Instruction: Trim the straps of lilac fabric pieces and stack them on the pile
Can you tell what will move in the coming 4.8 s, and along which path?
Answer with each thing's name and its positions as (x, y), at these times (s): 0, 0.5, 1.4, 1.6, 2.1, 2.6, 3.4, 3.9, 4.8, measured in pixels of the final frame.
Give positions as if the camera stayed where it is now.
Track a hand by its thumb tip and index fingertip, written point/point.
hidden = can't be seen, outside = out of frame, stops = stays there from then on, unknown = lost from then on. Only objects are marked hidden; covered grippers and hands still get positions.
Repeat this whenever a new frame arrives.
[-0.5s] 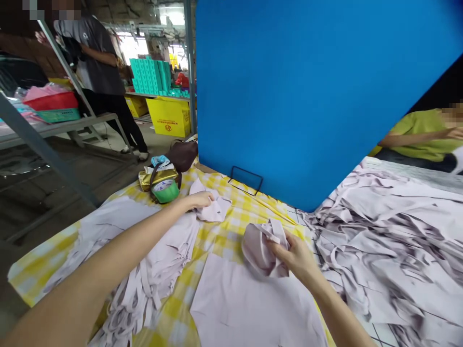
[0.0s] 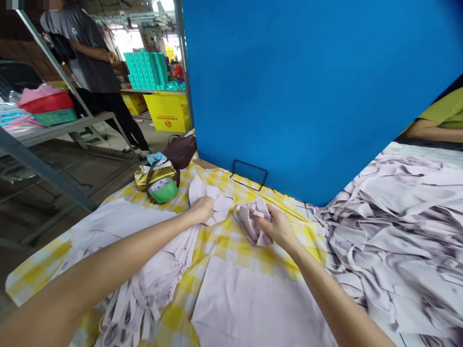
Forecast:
crumpled lilac fabric piece: (216, 200) (209, 207) (209, 204) (209, 206) (209, 206) (201, 193) (199, 197) stops
crumpled lilac fabric piece: (252, 221) (234, 189) (230, 200) (229, 199) (226, 190) (218, 198) stops
lilac fabric piece with straps: (257, 308) (257, 308) (257, 308) (257, 308) (257, 308) (257, 308) (257, 308) (266, 309) (267, 312)
left hand: (212, 213)/(215, 211) (217, 211)/(221, 202) (207, 196)/(213, 187) (206, 198)/(213, 188) (208, 195)/(210, 179) (202, 214)/(206, 202) outside/(238, 321) outside/(275, 346) outside/(277, 336)
right hand: (261, 219)/(256, 215) (240, 182)/(237, 177) (231, 196)/(230, 194) (229, 196)/(229, 193) (226, 186)/(225, 185) (223, 187)/(226, 184) outside/(308, 324) outside outside

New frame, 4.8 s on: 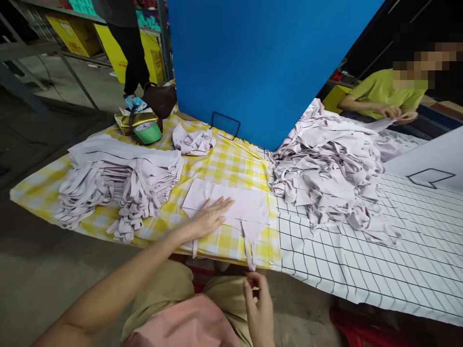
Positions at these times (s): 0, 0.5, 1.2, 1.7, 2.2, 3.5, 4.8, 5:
left hand: (223, 219)/(235, 205) (195, 240)/(208, 224) (197, 239)/(211, 225) (216, 235)/(213, 246) (216, 227)/(211, 242) (208, 208)/(206, 212) (213, 205)/(211, 207) (213, 205)/(211, 207)
right hand: (244, 279)/(243, 274) (195, 274)/(191, 282) (219, 259)/(220, 269) (215, 228)/(211, 230) (215, 233)/(209, 229) (217, 209)/(214, 209) (219, 203)/(217, 206) (219, 203)/(216, 206)

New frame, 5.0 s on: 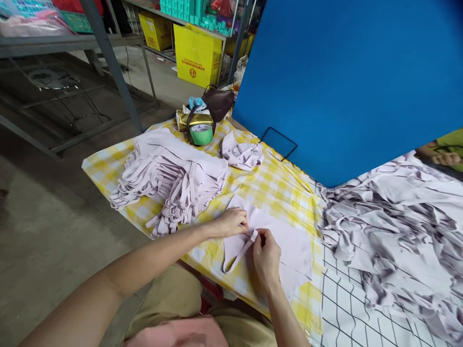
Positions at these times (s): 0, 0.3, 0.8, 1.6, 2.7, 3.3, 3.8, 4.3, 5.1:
lilac fabric piece with straps: (269, 239) (271, 238) (272, 241) (272, 243) (293, 246) (189, 156) (188, 155) (182, 154) (182, 154)
lilac fabric piece with straps: hidden hidden hidden hidden hidden hidden hidden (445, 277) (272, 260)
left hand: (250, 232)/(248, 233) (247, 230)/(245, 234) (246, 230)/(245, 233) (239, 230)/(249, 226) (238, 204)/(235, 200) (154, 115)/(153, 118) unknown
right hand: (259, 234)/(254, 234) (255, 232)/(251, 232) (256, 235)/(254, 235) (223, 305)/(225, 280) (337, 251)/(333, 253) unknown

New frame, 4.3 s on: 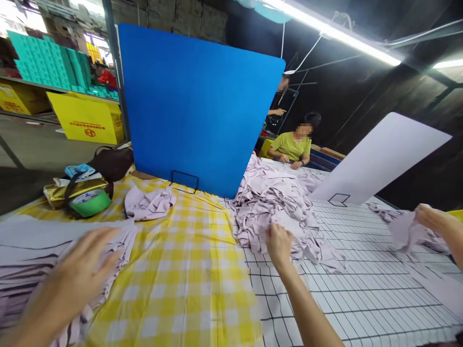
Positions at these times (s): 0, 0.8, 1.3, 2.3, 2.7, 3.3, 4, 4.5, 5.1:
lilac fabric piece with straps: (287, 227) (174, 307) (180, 324) (185, 288) (165, 320) (173, 324) (124, 330) outside outside
left hand: (132, 252)/(137, 236) (160, 269)/(151, 285) (163, 281)/(163, 273) (144, 272)/(148, 272) (120, 302)/(140, 289) (154, 296)/(149, 298) (150, 282)/(150, 295) outside unknown
right hand: (267, 229)/(263, 230) (198, 328)/(191, 325) (212, 273)/(214, 273) (220, 271)/(220, 276) (199, 319)/(195, 329) (199, 283)/(194, 288) (147, 329)/(139, 299) outside outside

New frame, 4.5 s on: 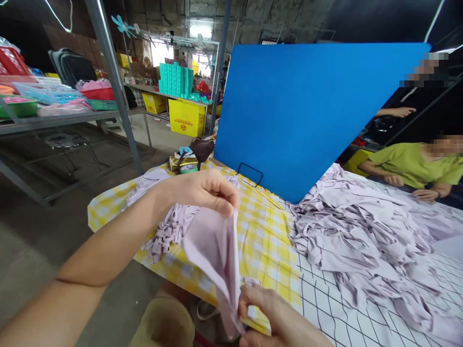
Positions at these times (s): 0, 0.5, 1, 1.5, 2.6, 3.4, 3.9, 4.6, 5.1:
lilac fabric piece with straps: (216, 253) (206, 263) (248, 281) (212, 313) (249, 254) (251, 248) (277, 280) (249, 260) (246, 251)
left hand: (242, 216)/(228, 220) (193, 209)/(185, 212) (195, 190)/(188, 194) (205, 227)/(194, 233) (227, 220)/(226, 219) (272, 225)/(272, 219) (234, 274)/(235, 272) (222, 233)/(221, 227) (219, 225)/(222, 217)
right hand: (241, 339)/(240, 322) (254, 317)/(256, 335) outside unknown

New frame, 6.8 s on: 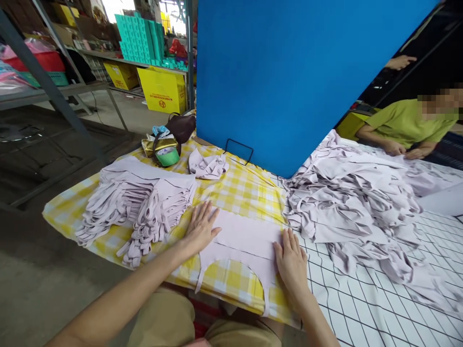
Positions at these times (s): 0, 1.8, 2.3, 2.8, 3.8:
left hand: (219, 228)/(219, 211) (257, 291)/(268, 275) (272, 305)/(281, 279) (299, 293)/(293, 310) (254, 251)/(253, 255)
right hand: (276, 243)/(280, 231) outside outside (303, 293)/(294, 277) (273, 260)/(268, 258)

